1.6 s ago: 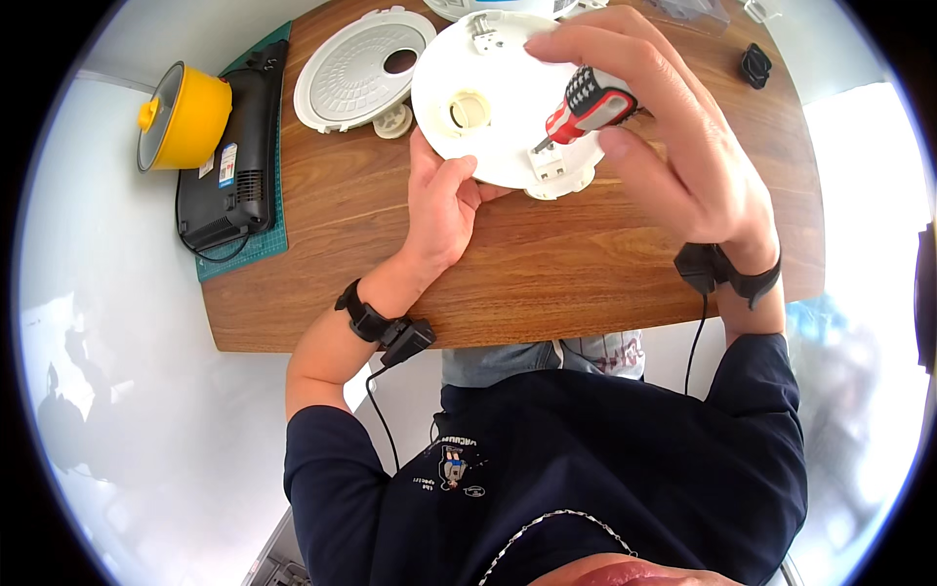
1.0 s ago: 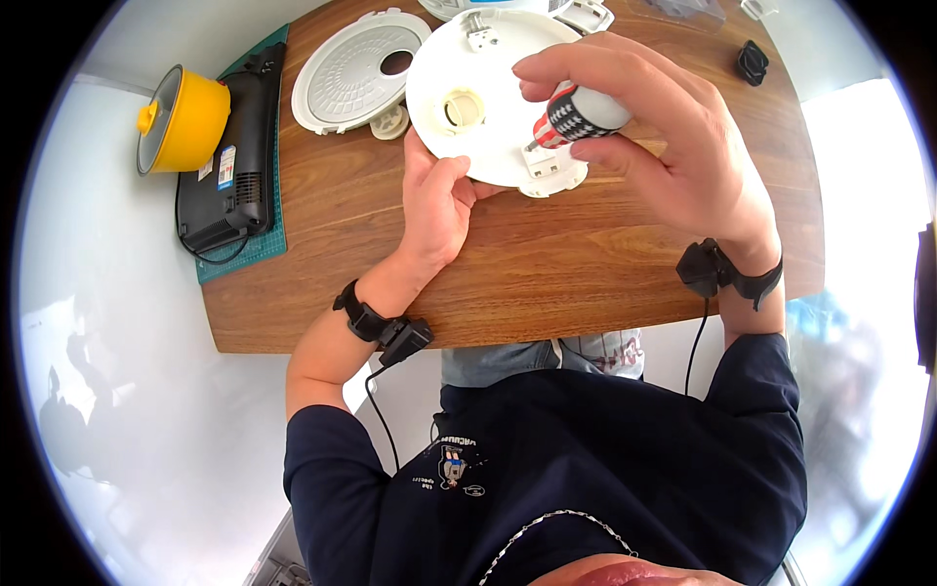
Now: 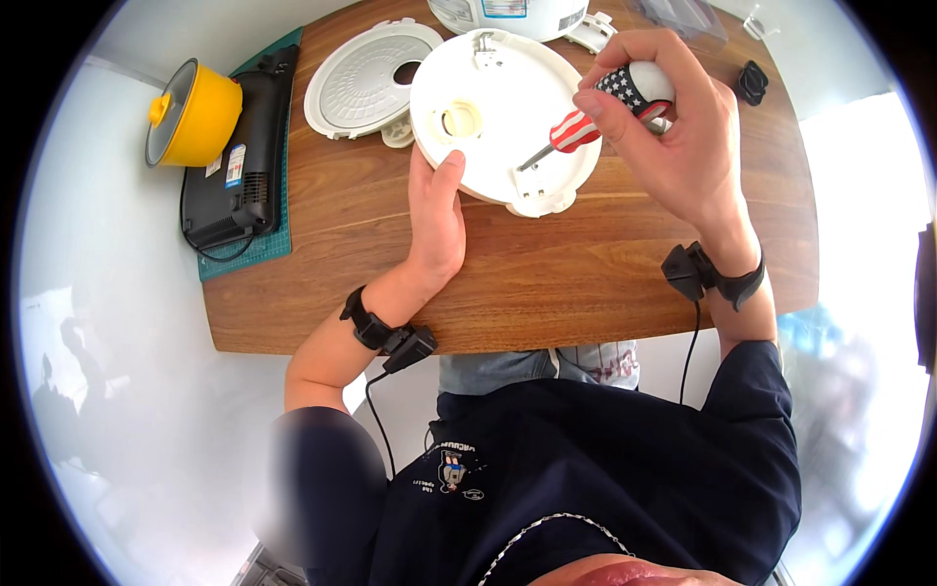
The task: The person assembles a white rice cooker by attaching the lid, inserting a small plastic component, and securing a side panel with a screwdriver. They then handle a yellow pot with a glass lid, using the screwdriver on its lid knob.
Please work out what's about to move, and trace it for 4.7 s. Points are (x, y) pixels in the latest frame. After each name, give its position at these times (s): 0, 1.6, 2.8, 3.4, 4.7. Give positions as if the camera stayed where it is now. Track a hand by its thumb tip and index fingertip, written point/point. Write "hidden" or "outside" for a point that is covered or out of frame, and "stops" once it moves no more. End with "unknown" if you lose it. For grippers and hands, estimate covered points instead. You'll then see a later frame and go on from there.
white rice cooker lid with handle: (504, 117) (410, 127) hidden hidden hidden
stars-and-stripes screwdriver: (597, 114) (570, 161) (553, 173) (557, 186) (558, 184)
left hand: (454, 146)/(452, 113) (417, 137)/(432, 111) unknown
right hand: (585, 95)/(599, 66) (590, 185)/(595, 135) (588, 185)/(594, 147) (580, 205)/(576, 171) (570, 202)/(560, 178)

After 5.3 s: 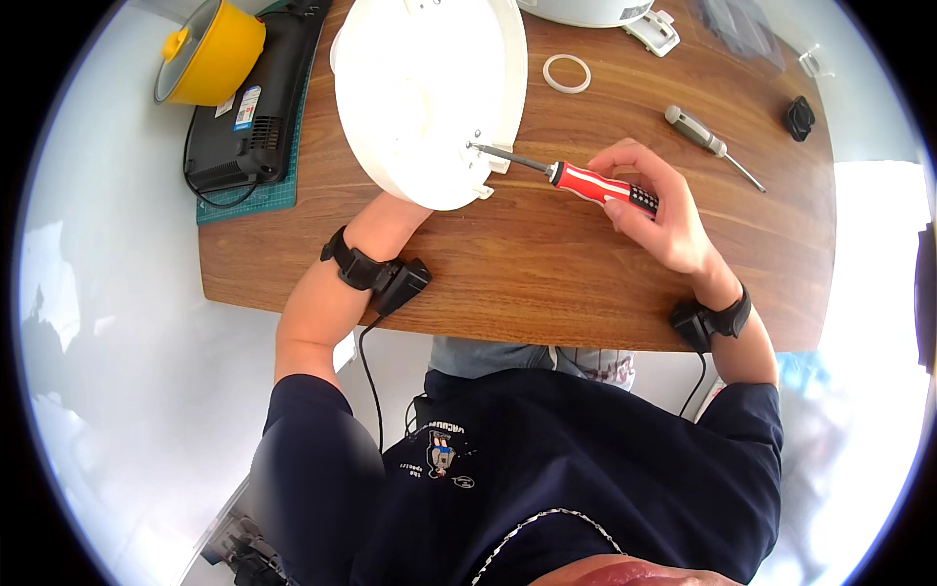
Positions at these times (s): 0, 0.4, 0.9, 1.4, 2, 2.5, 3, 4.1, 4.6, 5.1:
stars-and-stripes screwdriver: (581, 180) (578, 172) (567, 167) (575, 158) (584, 160) (583, 160) (583, 172) (573, 170) stops
right hand: (611, 199)/(598, 173) (612, 202)/(608, 173) (605, 176)/(584, 174) (619, 154)/(590, 164) (615, 172)/(598, 155) (607, 180)/(599, 151) (602, 206)/(603, 164) (599, 189)/(591, 173) (592, 195)/(587, 170) (590, 199)/(585, 169)

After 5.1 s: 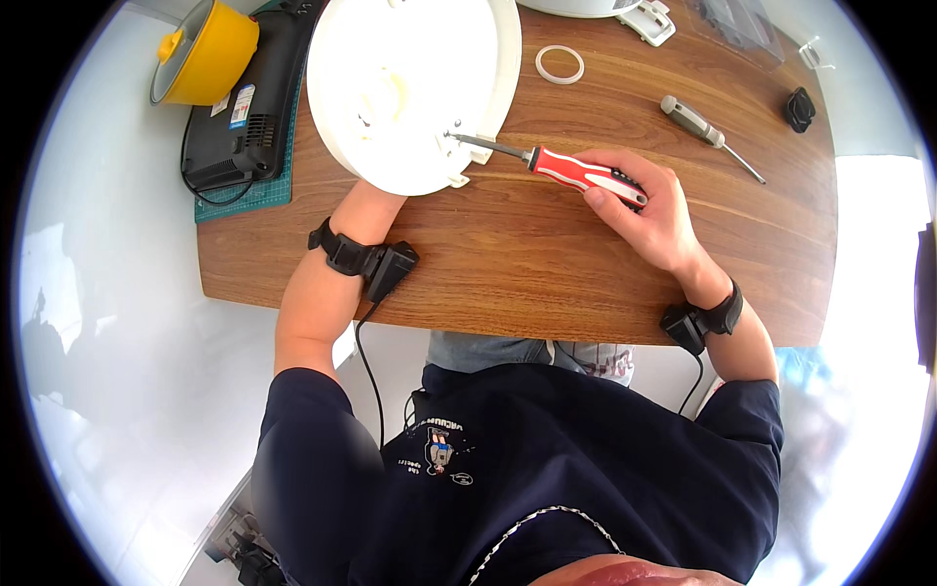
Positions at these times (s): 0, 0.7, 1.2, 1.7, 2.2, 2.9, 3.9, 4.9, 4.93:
white rice cooker lid with handle: hidden hidden hidden hidden (545, 148) (542, 191) stops
stars-and-stripes screwdriver: (562, 167) (566, 175) (620, 127) (669, 85) (691, 103) (648, 107) stops
round metal inner lid with white rim: (335, 46) (335, 46) (335, 46) (335, 46) (335, 46) (335, 46) (396, 23) (403, 14) (405, 14)
right hand: (586, 192)/(581, 162) (591, 200)/(590, 162) (610, 158)/(583, 165) (706, 113)/(653, 90) (670, 117)/(650, 105) (660, 134)/(662, 101) (650, 133)/(657, 100) (651, 131)/(650, 108) (651, 131)/(650, 107)

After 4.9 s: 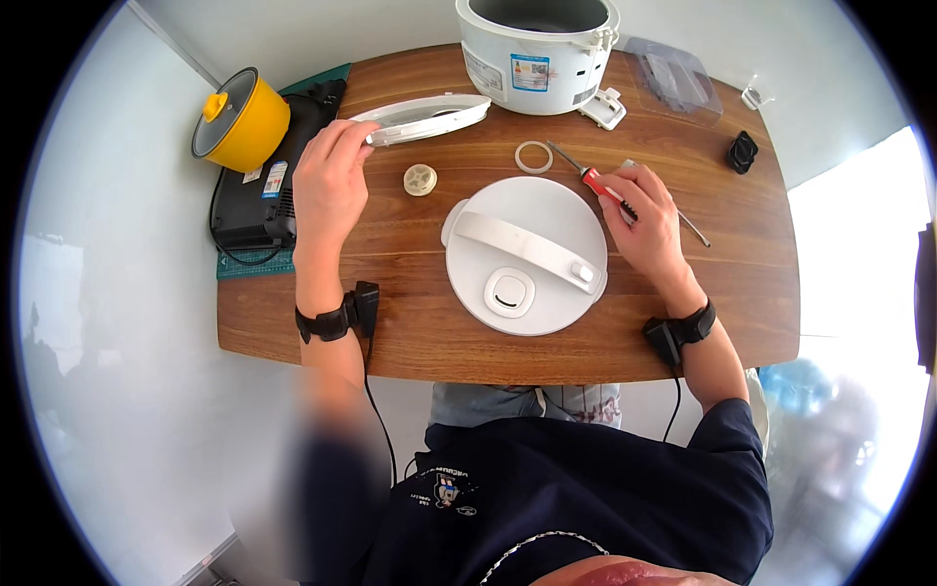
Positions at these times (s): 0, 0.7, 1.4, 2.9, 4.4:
round metal inner lid with white rim: (422, 119) (497, 96) (588, 55) (589, 59) (584, 70)
left hand: (365, 146)/(373, 126) (433, 96)/(461, 28) (479, 101)/(468, 71) (514, 117)/(507, 91) (501, 115)/(493, 91)
right hand: (606, 199)/(602, 180) (536, 109)/(537, 55) (675, 52)/(661, 35) (671, 59)/(659, 53) (668, 61)/(659, 49)

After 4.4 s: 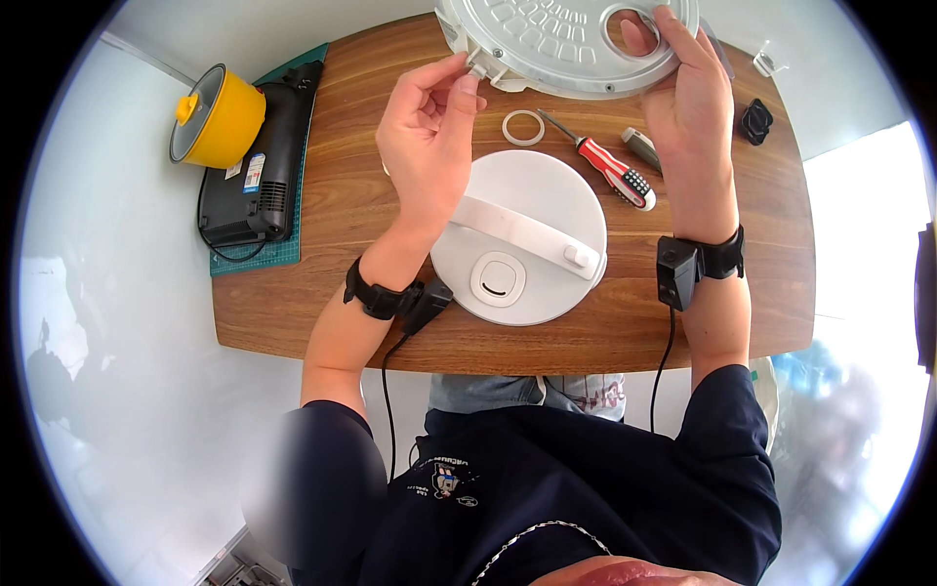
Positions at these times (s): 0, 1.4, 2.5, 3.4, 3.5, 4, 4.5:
round metal inner lid with white rim: (568, 26) (729, 6) outside outside outside outside outside
white rice cooker body: (451, 32) (529, 11) (449, 67) (485, 70) stops
left hand: (474, 83)/(463, 58) (529, 15)/outside (443, 53)/(427, 4) (501, 64)/(492, 30) (499, 64)/(493, 31) (492, 46)/(496, 27) (492, 43)/(497, 27)
right hand: (669, 14)/(657, 1) (806, 43)/(796, 28) unknown

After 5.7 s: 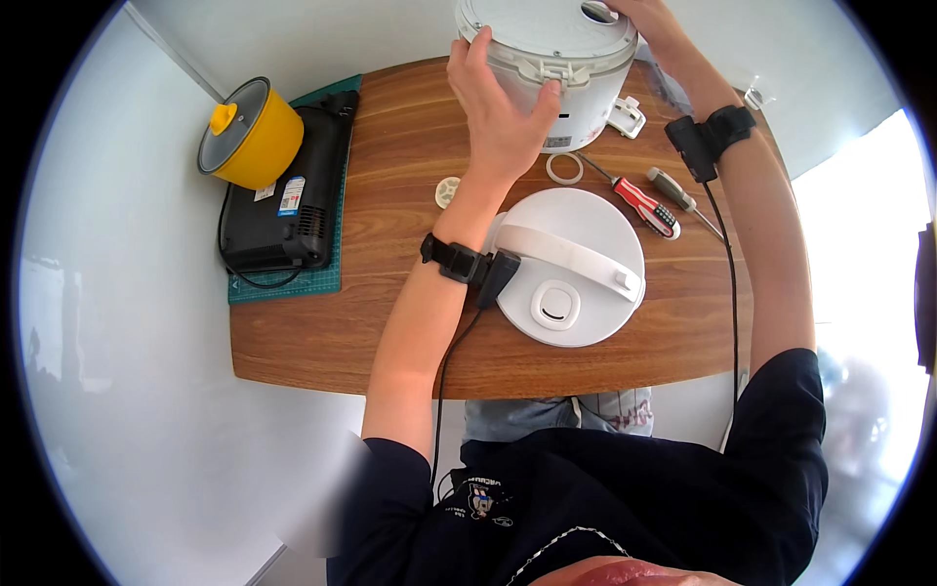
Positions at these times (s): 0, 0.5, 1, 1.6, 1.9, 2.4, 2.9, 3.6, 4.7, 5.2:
white rice cooker lid with handle: (567, 267) (567, 267) (567, 267) (567, 267) (567, 267) (567, 267) (567, 267) (567, 267) (569, 269) (586, 281)
left hand: (556, 91)/(483, 33) (549, 93)/(495, 36) (547, 98)/(502, 37) (555, 94)/(517, 43) (549, 96)/(513, 42) (549, 94)/(515, 45) (553, 93)/(507, 41) (478, 92)/(438, 36) (453, 156)/(432, 127) (448, 215)/(449, 171)
right hand: outside/(604, 11) (595, 7)/(579, 5) (593, 9)/(580, 5) (590, 11)/(579, 4) (590, 9)/(577, 1) (587, 10)/(574, 1) (601, 8)/(585, 19) (632, 32)/(624, 22) (590, 284)/(592, 249) (605, 299)/(609, 265)

